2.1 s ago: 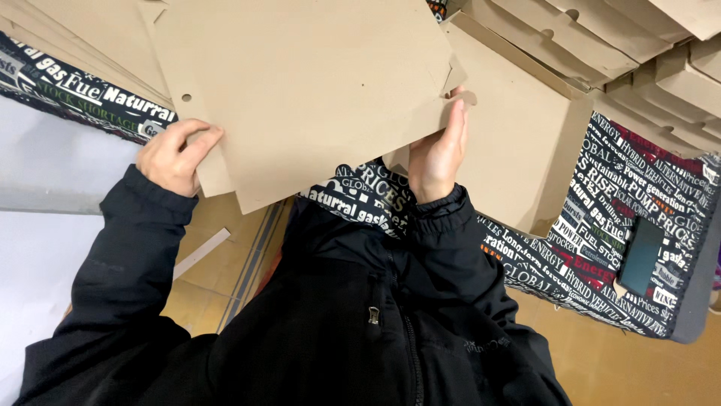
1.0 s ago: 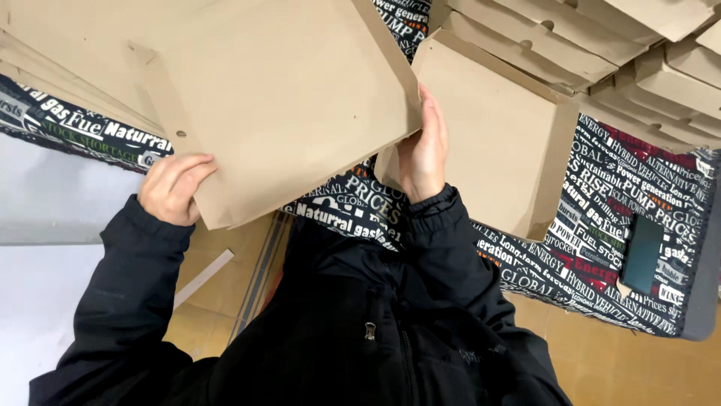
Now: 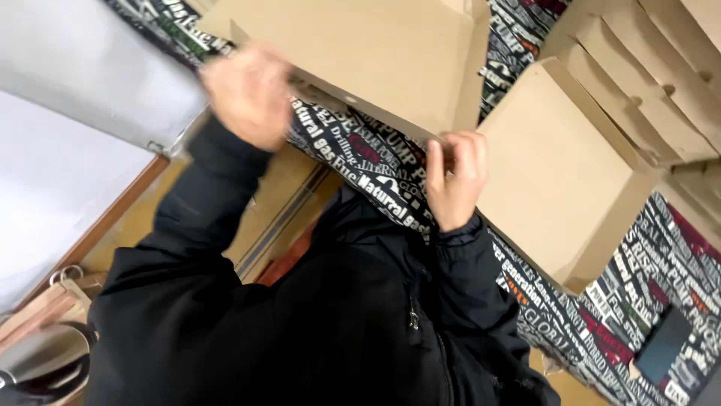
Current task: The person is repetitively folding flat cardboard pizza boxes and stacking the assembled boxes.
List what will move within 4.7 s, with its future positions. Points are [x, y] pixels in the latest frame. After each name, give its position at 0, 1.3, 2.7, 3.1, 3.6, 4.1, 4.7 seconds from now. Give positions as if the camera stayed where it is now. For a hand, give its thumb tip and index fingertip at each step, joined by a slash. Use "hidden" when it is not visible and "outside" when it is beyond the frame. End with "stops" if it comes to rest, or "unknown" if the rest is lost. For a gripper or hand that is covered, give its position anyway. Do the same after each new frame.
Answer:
brown cardboard pizza box lid: [360, 47] [387, 55] outside outside outside outside outside
brown cardboard pizza box base: [558, 175] [558, 175] [558, 175] [558, 175] [585, 202] [611, 222] [605, 216]
left hand: [281, 86]/[289, 62] [276, 81]/[269, 80] [565, 243]/[567, 250] [452, 198]/[467, 175] [451, 208]/[458, 208] [450, 232]/[456, 229] [451, 214]/[459, 206]
right hand: [432, 140]/[437, 143] [451, 148]/[453, 149] outside outside outside outside outside

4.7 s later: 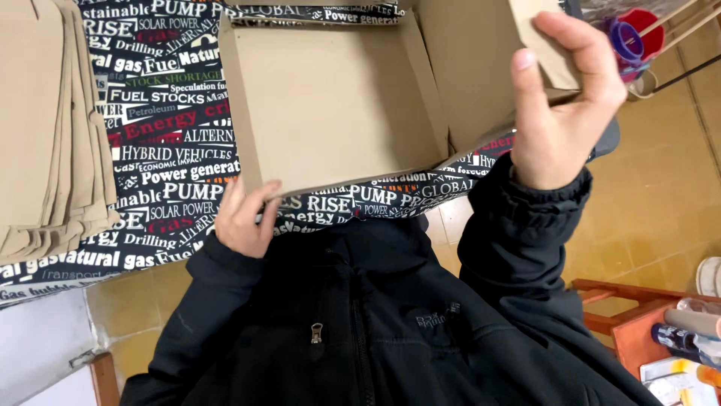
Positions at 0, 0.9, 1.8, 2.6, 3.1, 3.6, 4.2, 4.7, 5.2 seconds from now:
brown cardboard pizza box lid: [484, 62] [351, 57] [321, 84] [319, 89] [321, 79] [331, 79] [336, 81] [340, 92] [344, 94]
brown cardboard pizza box base: [332, 104] [287, 99] hidden hidden hidden hidden hidden hidden hidden
left hand: [276, 197]/[276, 183] [234, 76]/[225, 52] unknown
right hand: [524, 51]/[545, 20] [341, 114]/[346, 88] [279, 175]/[280, 152] [247, 179]/[250, 174] [246, 157]/[247, 162] [245, 158]/[249, 155] [240, 167]/[246, 161] [249, 209]/[240, 159] [427, 172]/[466, 122]

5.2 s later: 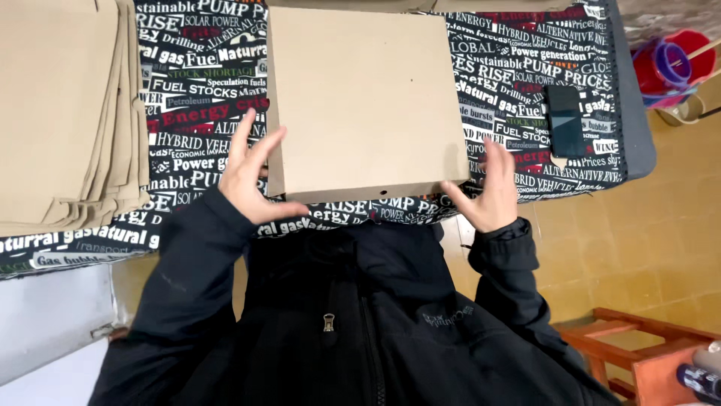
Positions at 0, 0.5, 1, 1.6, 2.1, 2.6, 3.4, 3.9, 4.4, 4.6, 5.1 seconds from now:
brown cardboard pizza box lid: [366, 101] [366, 101] [408, 106] outside hidden hidden hidden hidden hidden hidden hidden
brown cardboard pizza box base: [45, 96] [45, 96] [45, 96] [45, 96] [45, 96] [45, 96] outside outside outside outside outside
left hand: [312, 212]/[281, 129] [296, 187]/[285, 150] [345, 216]/[307, 157] outside outside [435, 48]/[437, 2] [75, 170]/[78, 173] [90, 166]/[64, 179] [98, 160]/[66, 180] [94, 161]/[62, 180] [87, 157]/[71, 165]
right hand: [444, 183]/[487, 137] [425, 185]/[453, 141] [498, 188]/[507, 162] outside [577, 65]/[579, 48] [487, 110]/[489, 99] [490, 112]/[489, 105] stops

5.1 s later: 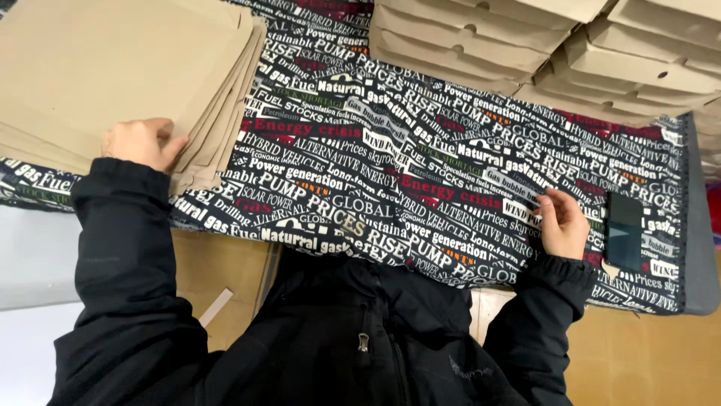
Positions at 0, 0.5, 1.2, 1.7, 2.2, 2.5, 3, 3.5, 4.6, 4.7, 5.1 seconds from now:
brown cardboard pizza box base: [113, 59] [124, 74] [361, 169] [364, 162] [365, 163] [377, 168] [400, 148] [422, 151] [430, 143] [420, 143] [378, 147]
left hand: [186, 135]/[171, 138] [182, 143]/[187, 138] [320, 280]/[328, 269] [293, 266]/[304, 255] [298, 273]/[303, 247] [290, 235]/[292, 218] [404, 234]/[391, 226] [340, 217]/[328, 183] [350, 203]/[351, 176] [345, 210]/[340, 173] [185, 142]/[156, 136]
right hand: [547, 199]/[547, 191] [543, 199]/[548, 190] [472, 203]/[477, 184] [481, 202]/[470, 180] [476, 190]/[468, 177] [511, 168]/[500, 163] [427, 266]/[436, 240] [469, 252]/[468, 247] [472, 229]/[501, 206] [468, 233]/[510, 206] [445, 244]/[449, 235]

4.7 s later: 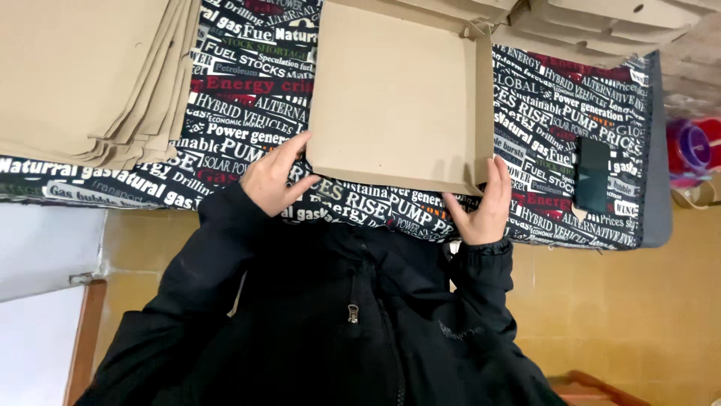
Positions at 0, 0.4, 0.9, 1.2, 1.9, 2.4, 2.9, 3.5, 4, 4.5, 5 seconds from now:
brown cardboard pizza box base: [400, 96] [344, 102] stops
brown cardboard pizza box lid: [68, 62] [68, 62] outside outside [86, 62] [69, 68] [28, 69] [128, 88] [152, 84] [182, 80] [302, 125]
flat brown cardboard box blank: hidden hidden hidden hidden [260, 46] [244, 30] [43, 90] stops
left hand: [320, 176]/[312, 136] [128, 107]/[92, 101] [104, 107]/[102, 114] [62, 102]/[72, 97] [162, 146]/[156, 145] [162, 125]/[136, 139] [145, 119]/[130, 122] [167, 203]/[156, 177] [165, 173]/[157, 176] [205, 178]/[183, 168] [154, 244]/[149, 235]
right hand: [448, 192]/[490, 162] [426, 205]/[430, 196] [405, 201]/[403, 197] [396, 200]/[394, 195] [252, 158]/[240, 130] [256, 183]/[249, 166] [258, 166]/[247, 132] [271, 131]/[282, 125] [265, 140]/[278, 135] [266, 155]/[272, 145] [534, 118]/[523, 97]

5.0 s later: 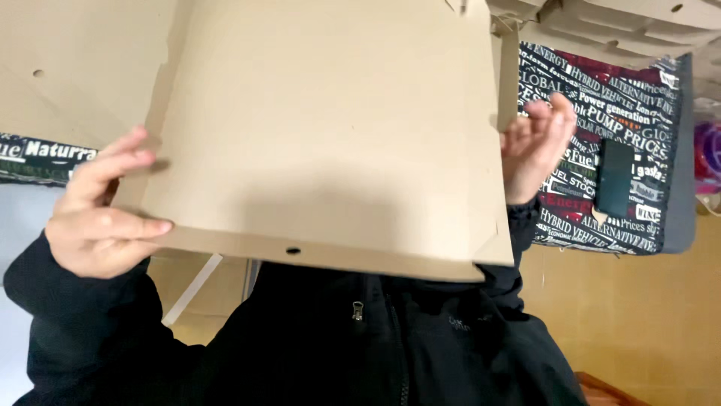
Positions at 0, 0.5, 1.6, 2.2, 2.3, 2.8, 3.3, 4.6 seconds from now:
brown cardboard pizza box lid: [327, 124] [387, 160] [396, 150] [402, 138] [398, 142] [382, 150] [376, 156] [683, 146]
left hand: [173, 237]/[167, 228] [245, 239]/[248, 237] [261, 234]/[261, 231] [239, 78]/[249, 57] [246, 27]/[254, 3] outside [272, 15]/outside [351, 177]/[351, 159]
right hand: [560, 115]/[548, 93] [524, 118]/[517, 110] [546, 109]/[542, 92] [502, 162]/[512, 133] [499, 163]/[508, 136] [486, 165]/[491, 137] [484, 165]/[488, 138] [653, 232]/[694, 257]

